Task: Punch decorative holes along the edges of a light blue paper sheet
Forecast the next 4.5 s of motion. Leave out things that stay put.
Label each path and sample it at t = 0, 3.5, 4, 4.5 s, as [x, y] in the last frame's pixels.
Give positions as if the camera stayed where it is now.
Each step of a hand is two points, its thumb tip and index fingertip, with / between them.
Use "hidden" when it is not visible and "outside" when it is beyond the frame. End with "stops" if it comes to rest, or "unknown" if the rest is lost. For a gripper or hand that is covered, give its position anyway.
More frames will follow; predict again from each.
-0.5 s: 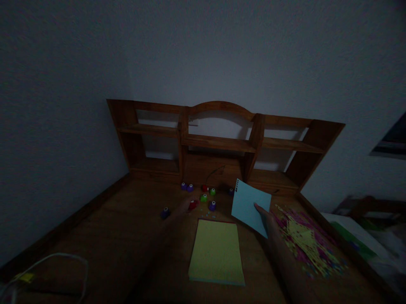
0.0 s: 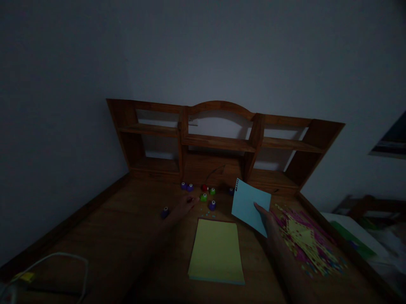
light blue paper sheet: [250, 206] hidden [273, 199] hidden
red craft punch: [190, 201] [183, 207] stops
left hand: [198, 199]/[196, 204] [214, 196]/[221, 210] [211, 195]/[220, 211] [217, 202]/[217, 203]

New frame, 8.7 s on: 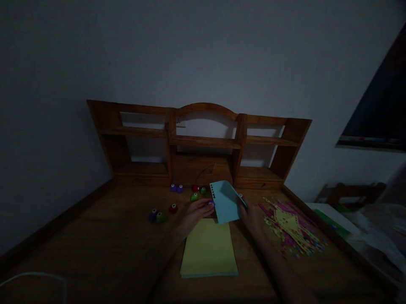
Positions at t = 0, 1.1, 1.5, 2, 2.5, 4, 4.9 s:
right hand: [242, 203]/[239, 196] [239, 204]/[236, 197] [238, 205]/[234, 199] [237, 204]/[234, 199] [236, 205]/[233, 200] [236, 206]/[232, 202] [239, 204]/[236, 198]

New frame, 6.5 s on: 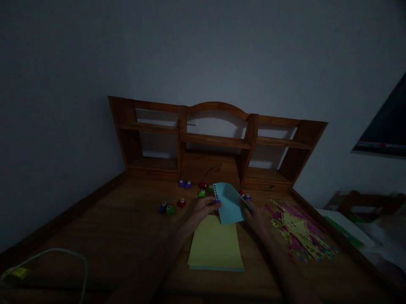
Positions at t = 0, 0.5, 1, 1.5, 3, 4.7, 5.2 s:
light blue paper sheet: [229, 203] [230, 203] [229, 203] [230, 201] [242, 192] [263, 189] [273, 189]
purple craft punch: [218, 203] [217, 203] [216, 203] [218, 203] [214, 200] [207, 192] [222, 203]
left hand: [222, 204]/[222, 202] [221, 204]/[222, 203] [222, 205]/[222, 203] [223, 206]/[221, 202] [212, 194]/[217, 198] [210, 195]/[207, 189] [225, 207]/[226, 203]
right hand: [246, 207]/[242, 199] [245, 208]/[241, 200] [245, 209]/[240, 201] [245, 205]/[242, 198] [254, 199]/[251, 198] [265, 199]/[268, 196] [277, 199]/[275, 200]

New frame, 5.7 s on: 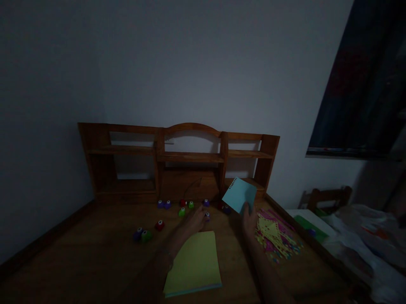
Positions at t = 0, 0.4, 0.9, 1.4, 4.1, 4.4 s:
purple craft punch: [207, 216] [206, 215] hidden hidden [197, 217] [197, 217]

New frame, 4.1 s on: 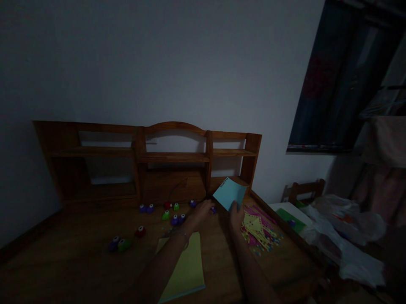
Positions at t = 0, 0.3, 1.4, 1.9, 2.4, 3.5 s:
light blue paper sheet: [229, 194] [229, 195] [227, 194] [215, 197] [199, 206] [194, 210]
purple craft punch: [214, 210] [214, 210] [197, 209] [171, 220] hidden [175, 219]
right hand: [236, 202]/[234, 203] [236, 202]/[234, 204] [234, 202]/[232, 203] [224, 204]/[223, 203] [209, 210]/[208, 208] [206, 213]/[205, 211]

